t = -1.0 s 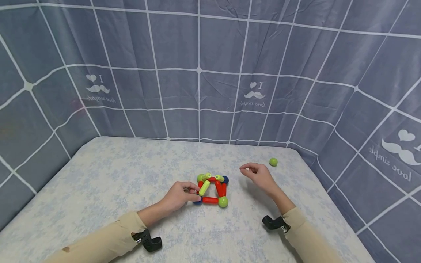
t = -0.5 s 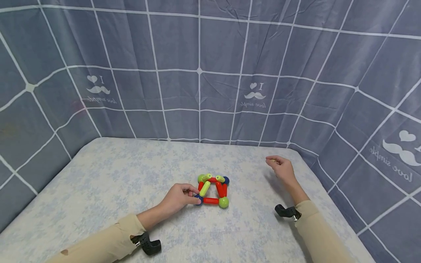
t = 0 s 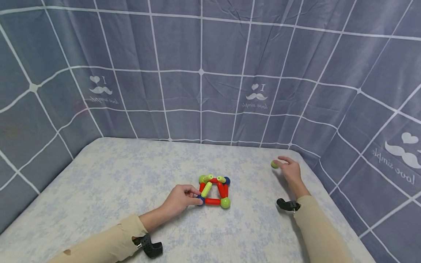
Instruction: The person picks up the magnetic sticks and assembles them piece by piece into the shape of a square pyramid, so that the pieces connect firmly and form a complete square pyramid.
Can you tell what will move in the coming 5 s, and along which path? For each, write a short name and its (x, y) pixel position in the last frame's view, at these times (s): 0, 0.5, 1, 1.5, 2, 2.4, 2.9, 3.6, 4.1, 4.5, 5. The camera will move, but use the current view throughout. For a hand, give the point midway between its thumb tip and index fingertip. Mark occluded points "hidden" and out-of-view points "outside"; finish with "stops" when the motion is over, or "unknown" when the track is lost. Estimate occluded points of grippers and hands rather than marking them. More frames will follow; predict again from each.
green magnetic ball: (274, 164) (275, 164) (275, 164) (273, 165) (265, 166) (256, 166) (243, 167) (222, 173) (218, 177) stops
left hand: (200, 200) (201, 199) (202, 200) (202, 199) (202, 199) (202, 199) (202, 199) (202, 199) (202, 199) (202, 195) (207, 177)
right hand: (275, 159) (275, 162) (275, 164) (272, 164) (264, 165) (254, 164) (240, 166) (220, 173) (215, 176) stops

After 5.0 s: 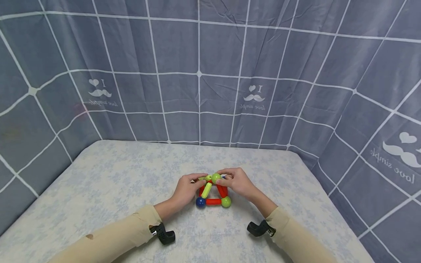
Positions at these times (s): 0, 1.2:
left hand: (205, 179) (208, 186)

